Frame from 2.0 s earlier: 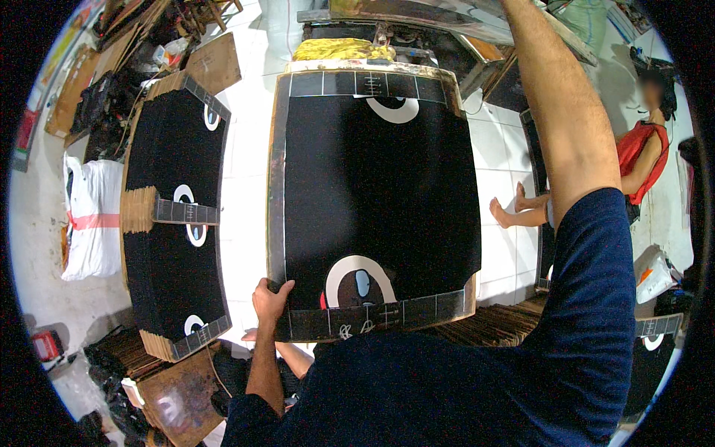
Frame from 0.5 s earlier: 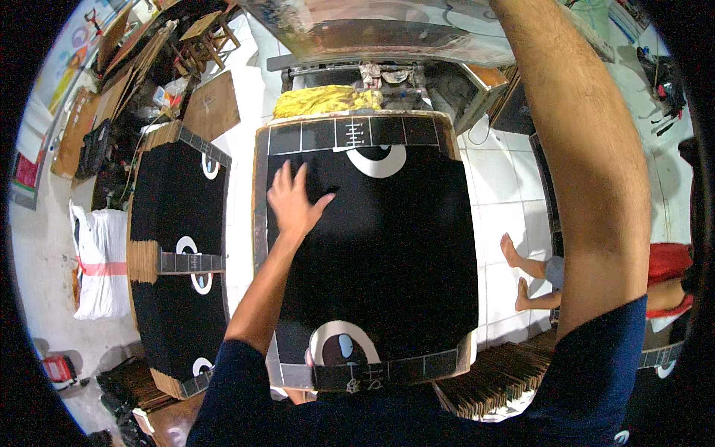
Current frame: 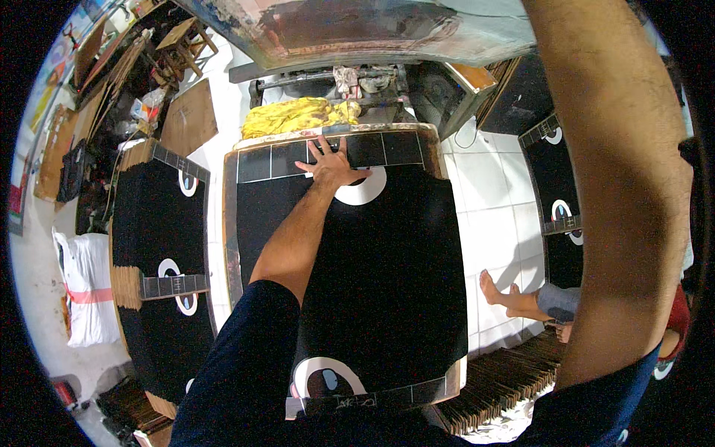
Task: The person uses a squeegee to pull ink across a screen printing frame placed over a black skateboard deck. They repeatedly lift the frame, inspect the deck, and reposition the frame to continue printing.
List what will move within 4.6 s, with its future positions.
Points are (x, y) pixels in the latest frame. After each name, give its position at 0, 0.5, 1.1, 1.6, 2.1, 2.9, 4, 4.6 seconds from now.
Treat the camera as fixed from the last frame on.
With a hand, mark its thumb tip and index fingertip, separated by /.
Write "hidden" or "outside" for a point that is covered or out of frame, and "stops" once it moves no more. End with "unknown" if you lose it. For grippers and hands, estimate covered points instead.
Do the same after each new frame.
hinged screen printing frame: (379, 22) (372, 27) (392, 205) (383, 206) (378, 208) stops
squeegee: hidden hidden (416, 177) (370, 184) (355, 137) (362, 162) (373, 185) (361, 149)
left hand: (371, 177)/(341, 139) (362, 153)/(336, 132) (228, 295)/(254, 258) (319, 305)/(280, 292) (332, 309)/(283, 283) (333, 307)/(284, 285) (328, 303)/(278, 277) (327, 305)/(277, 276)

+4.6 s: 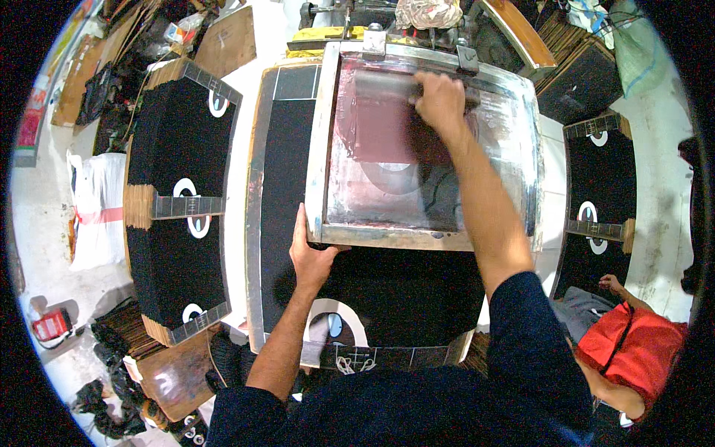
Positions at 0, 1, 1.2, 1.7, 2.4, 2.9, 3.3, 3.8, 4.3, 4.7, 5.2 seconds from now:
hinged screen printing frame: (422, 151) (493, 81) (489, 34) (452, 10) (455, 10) (460, 2) (457, 2) (452, 4) outside (460, 3) outside
squeegee: (416, 87) outside outside outside outside hidden hidden outside outside outside hidden
board with black printed fabric: hidden hidden hidden (310, 305) (307, 255) (305, 265) (273, 265) (203, 250) (249, 277) (310, 225) (315, 217)
left hand: (348, 243)/(301, 204) (252, 190)/(222, 165) (245, 247)/(233, 238) (308, 343)/(299, 339) (305, 340)/(301, 334) (302, 342)/(300, 336) (252, 336)/(251, 335) (198, 286)/(191, 276) (337, 389)/(341, 380) (387, 339)/(382, 316) (222, 316)/(234, 318)
right hand: (415, 103)/(416, 85) (533, 30)/outside outside unknown

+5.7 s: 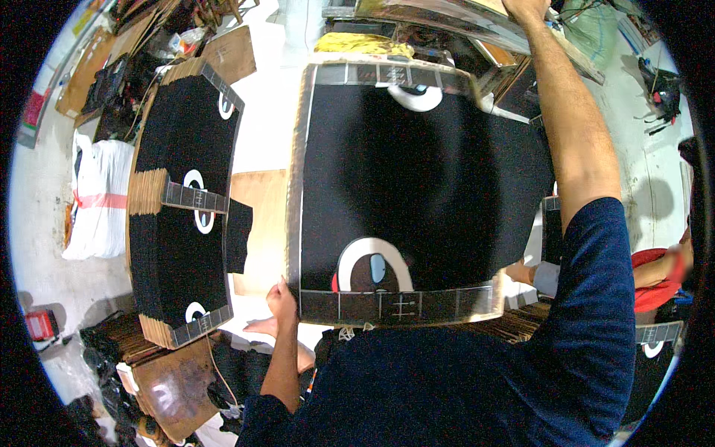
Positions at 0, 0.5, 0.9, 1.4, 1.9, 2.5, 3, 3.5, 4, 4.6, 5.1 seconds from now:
hinged screen printing frame: (469, 25) (469, 23) (474, 24) (463, 67) (435, 116) (429, 120) stops
squeegee: hidden hidden hidden (477, 26) (425, 102) (405, 76) (420, 108) (423, 85) (420, 88) (420, 90) (423, 125)
left hand: (282, 278)/(286, 294) (303, 291)/(280, 290) (304, 287)/(276, 281) (339, 148)/(330, 137) (359, 176)/(334, 173) (376, 196)/(343, 161) (372, 196)/(341, 162) (363, 200)/(333, 164) (371, 200)/(338, 166) (377, 197)/(345, 163) (377, 196)/(345, 161)
right hand: outside outside outside (488, 40)/(490, 24) (430, 112)/(427, 97) (402, 81)/(404, 68) (423, 113)/(418, 100) (422, 86)/(424, 77) (420, 91)/(420, 81) (417, 95)/(418, 80) (425, 135)/(423, 115)

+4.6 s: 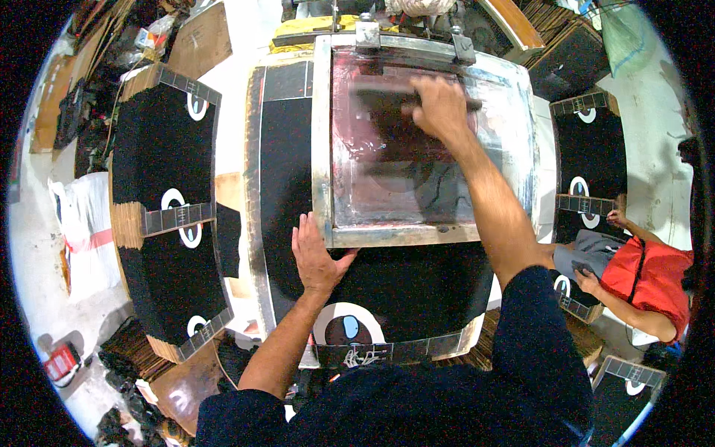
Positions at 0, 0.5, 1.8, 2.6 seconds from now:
hinged screen printing frame: (425, 143) (424, 148) (421, 144) (388, 169)
squeegee: (416, 101) (418, 155) (415, 72) (478, 167)
left hand: (356, 248)/(312, 216) (355, 247)/(312, 214) (351, 245)/(308, 210) (366, 225)/(256, 180)
right hand: (411, 108)/(413, 85) (419, 168)/(417, 144) (407, 87)/(408, 64) (468, 168)/(478, 144)

